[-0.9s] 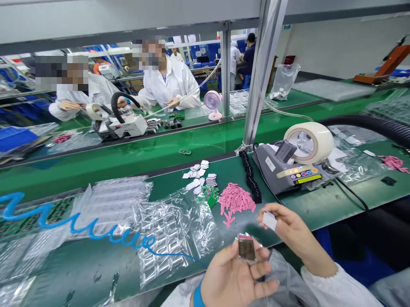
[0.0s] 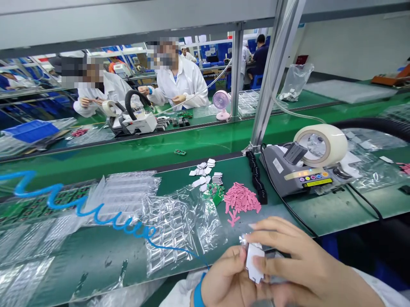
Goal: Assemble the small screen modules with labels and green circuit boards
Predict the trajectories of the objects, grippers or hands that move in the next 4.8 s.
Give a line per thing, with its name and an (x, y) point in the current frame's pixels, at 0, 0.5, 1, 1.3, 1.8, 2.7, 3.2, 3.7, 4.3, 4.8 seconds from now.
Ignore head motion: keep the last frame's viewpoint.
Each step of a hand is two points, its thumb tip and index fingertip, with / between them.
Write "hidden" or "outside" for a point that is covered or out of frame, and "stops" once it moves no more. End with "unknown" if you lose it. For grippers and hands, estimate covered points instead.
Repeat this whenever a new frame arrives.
small LCD screen module: (247, 254) (259, 262) (283, 261) (283, 242) (270, 238) (258, 247) (194, 228) (211, 227) (196, 219) (218, 231)
white rectangular label: (255, 261) (265, 269) (285, 252) (280, 243) (270, 248) (255, 252) (192, 228) (212, 224) (197, 218) (219, 229)
green circuit board: hidden hidden hidden hidden hidden hidden (210, 193) (224, 214) (224, 221) (241, 210)
left hand: (249, 253)/(262, 261) (260, 259)/(276, 267) (283, 261)/(282, 248) (280, 248)/(275, 249) (265, 237)/(264, 237) (253, 250)/(246, 254) (193, 235)/(191, 235) (208, 229)/(200, 206) (199, 220)/(191, 204) (217, 235)/(207, 210)
right hand: (266, 289)/(254, 273) (271, 296)/(258, 284) (290, 270)/(277, 251) (307, 209)/(291, 205) (320, 211)/(322, 222) (247, 241)/(256, 240) (214, 203)/(213, 197) (235, 199)/(228, 202) (221, 221)/(225, 218) (246, 214)/(242, 218)

